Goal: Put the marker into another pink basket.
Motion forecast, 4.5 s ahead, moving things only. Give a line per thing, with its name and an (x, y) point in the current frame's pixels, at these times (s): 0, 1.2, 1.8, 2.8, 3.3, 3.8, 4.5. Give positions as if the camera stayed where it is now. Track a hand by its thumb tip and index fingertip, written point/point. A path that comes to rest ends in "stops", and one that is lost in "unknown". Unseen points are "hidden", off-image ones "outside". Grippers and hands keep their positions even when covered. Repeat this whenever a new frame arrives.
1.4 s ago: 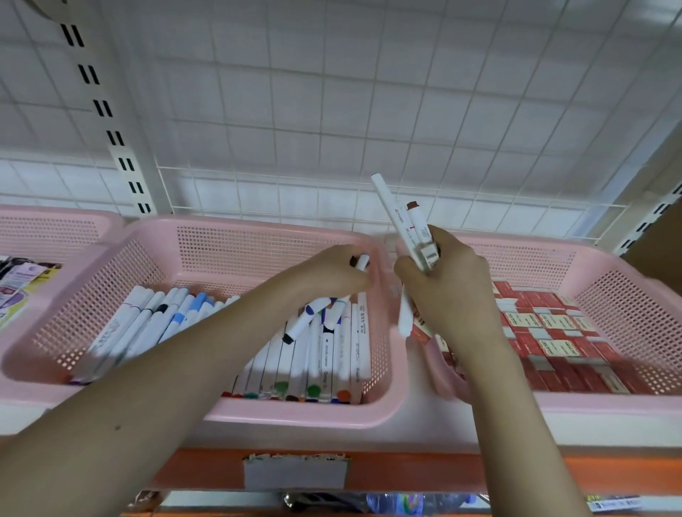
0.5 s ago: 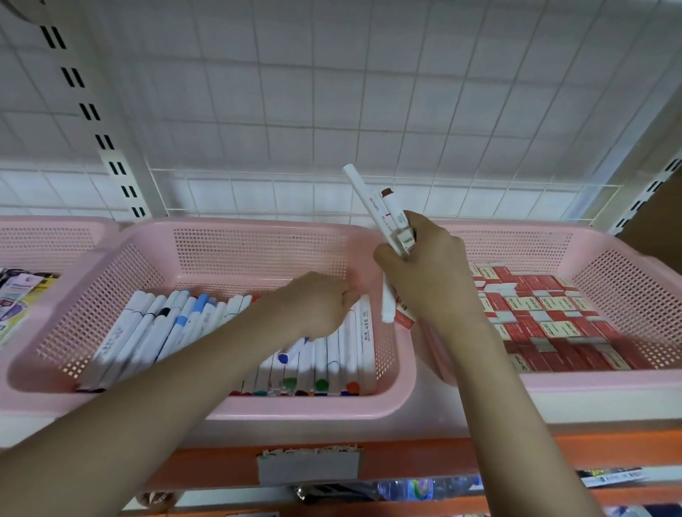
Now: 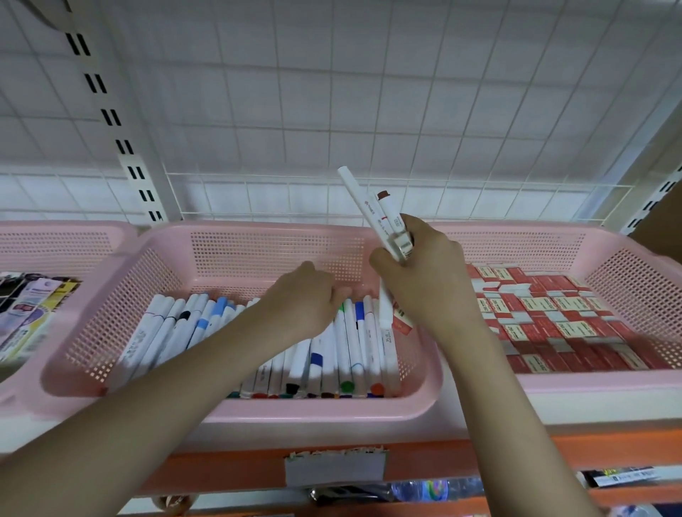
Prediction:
white marker with black end: (365, 208) (282, 201) (176, 198) (220, 274) (168, 282) (156, 355) hidden
white marker with red end: (388, 261) (292, 228) (218, 208) (200, 345) (188, 339) (188, 339) hidden
white marker with green band: hidden hidden (331, 328) (309, 296) (236, 346) stops
few red and white erasers: (402, 244) (317, 258) (315, 271) (340, 343) (292, 341) (296, 338) (468, 287)
left hand: (345, 280)/(327, 301) (311, 198)/(293, 231) (206, 159)/(206, 186) (235, 287)/(219, 288) (187, 251)/(194, 253) (191, 287)/(173, 299) (349, 243)/(347, 250)
right hand: (381, 250)/(397, 256) (305, 272)/(308, 245) (291, 273)/(293, 253) (288, 287)/(302, 297) (237, 302)/(252, 310) (224, 319)/(247, 298) (407, 240)/(419, 234)

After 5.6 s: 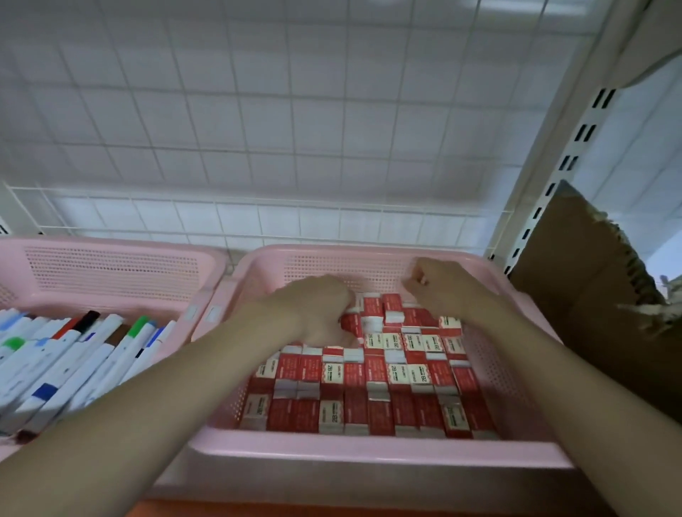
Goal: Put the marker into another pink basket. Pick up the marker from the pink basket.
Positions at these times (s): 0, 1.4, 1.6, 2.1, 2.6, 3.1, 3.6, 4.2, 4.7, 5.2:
few red and white erasers: (448, 318) (431, 310) (432, 310) (397, 304) hidden hidden hidden hidden hidden hidden
left hand: (362, 340)/(345, 322) (402, 311)/(399, 304) (395, 311)/(389, 303) (357, 306)/(350, 290) outside outside outside outside outside outside
right hand: (401, 279)/(408, 287) (434, 323)/(424, 304) (428, 325)/(424, 310) (392, 295)/(397, 284) outside outside outside outside outside outside

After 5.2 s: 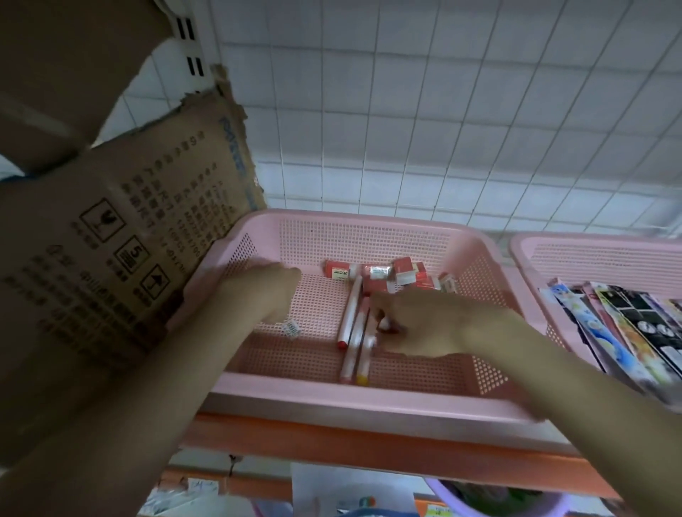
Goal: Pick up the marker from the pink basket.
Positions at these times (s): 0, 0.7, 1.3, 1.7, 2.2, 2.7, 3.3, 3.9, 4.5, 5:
white marker with pink cap: (355, 340) (355, 340) (355, 340) (355, 340) (355, 340) (357, 339) (349, 327) (339, 318) (337, 322) (332, 309)
white marker with red end: (350, 312) (350, 312) (350, 312) (350, 312) (350, 312) (341, 339) hidden hidden hidden hidden
white marker with yellow end: (368, 345) (368, 345) (368, 345) (368, 345) (368, 345) (404, 342) (396, 340) (397, 322) (389, 338) (394, 339)
handful of red and white erasers: (388, 323) (427, 310) (423, 312) (423, 309) (436, 346) (432, 371) hidden hidden hidden (424, 343)
red and white eraser: (339, 271) (362, 276) (380, 281) hidden hidden hidden hidden hidden hidden hidden
left hand: (272, 296)/(291, 286) (370, 287)/(373, 251) (394, 302)/(374, 269) (390, 299)/(383, 268) (354, 286)/(349, 276) (376, 340)/(339, 276) (338, 334)/(354, 308) (355, 309)/(340, 305) (354, 318)/(343, 305) (350, 306)/(340, 296)
right hand: (370, 337)/(364, 310) (386, 279)/(398, 255) (399, 274)/(412, 264) (429, 306)/(439, 309) (394, 320)/(426, 341) (401, 337)/(410, 315) (406, 349)/(395, 318) (393, 332)/(403, 300) (385, 337)/(407, 351) (374, 301)/(401, 334)

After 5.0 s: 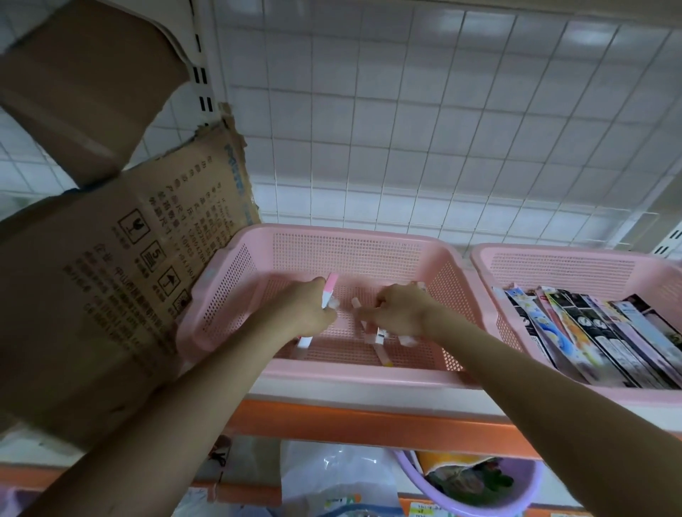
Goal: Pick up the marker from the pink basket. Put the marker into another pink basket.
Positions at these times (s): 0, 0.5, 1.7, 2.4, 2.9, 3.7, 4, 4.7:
white marker with pink cap: (318, 311) (307, 310) outside outside outside outside outside outside
white marker with yellow end: (371, 332) (369, 333) outside outside outside outside stops
handful of red and white erasers: (396, 335) (376, 347) outside outside outside outside outside outside
red and white eraser: hidden (326, 301) outside outside outside outside outside outside
left hand: (333, 306)/(325, 299) (323, 303)/(312, 301) outside outside outside outside outside outside
right hand: (354, 301)/(377, 330) (336, 320)/(375, 336) outside outside outside outside outside outside

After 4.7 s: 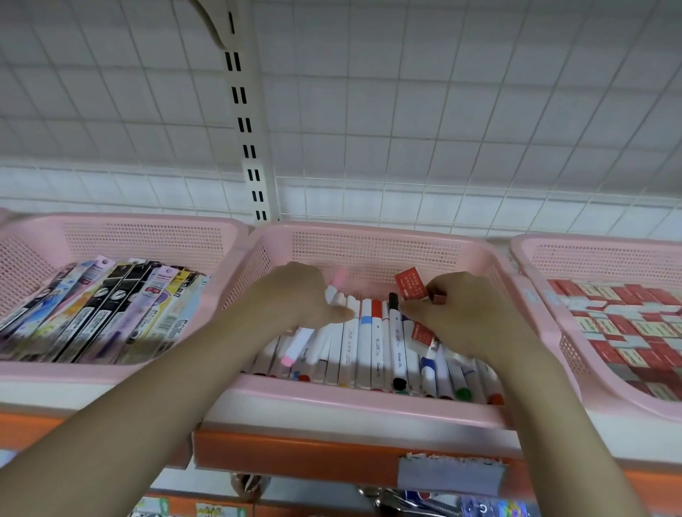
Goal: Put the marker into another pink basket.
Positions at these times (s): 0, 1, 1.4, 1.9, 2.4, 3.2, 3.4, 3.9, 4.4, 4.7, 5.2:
white marker with pink cap: (312, 319) (287, 344) (287, 344) hidden hidden hidden hidden hidden hidden hidden hidden
white marker with red end: (317, 343) (307, 358) hidden hidden hidden hidden hidden hidden hidden hidden hidden
handful of red and white erasers: (424, 328) (403, 326) (600, 293) outside outside outside outside outside outside outside (679, 334)
red and white eraser: (411, 286) (386, 291) (597, 249) outside hidden hidden hidden hidden hidden hidden hidden
left hand: (353, 308)/(307, 307) (359, 273)/(353, 279) (515, 241)/(528, 237) (648, 315)/(622, 292) (663, 322)/(610, 306) outside/(675, 337) outside/(674, 335) (658, 373)/(638, 327) outside/(652, 344) (673, 369)/(661, 323) (666, 369)/(639, 333)
right hand: (401, 295)/(422, 318) (382, 285)/(392, 311) (601, 245)/(596, 278) outside (669, 313)/(676, 329) outside outside outside outside/(674, 336) outside outside/(660, 317)

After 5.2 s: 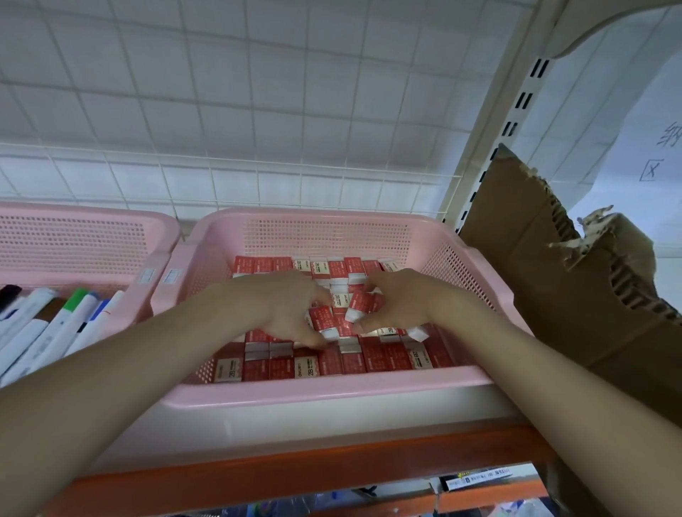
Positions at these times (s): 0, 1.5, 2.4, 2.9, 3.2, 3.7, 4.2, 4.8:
handful of red and white erasers: (362, 304) hidden (349, 311) (287, 299) (280, 291) (322, 301) (365, 314) (323, 298)
left hand: (331, 341)/(336, 306) (329, 336)/(342, 293) (309, 327)/(301, 306) (263, 324)/(258, 290) (253, 310)/(263, 284) (291, 290)/(300, 271) (318, 295)/(315, 276) (289, 313)/(288, 292)
right hand: (352, 329)/(360, 288) (422, 267)/(416, 258) (352, 335)/(336, 293) (289, 320)/(288, 282) (279, 309)/(279, 288) (316, 296)/(324, 277) (376, 315)/(362, 302) (328, 312)/(328, 290)

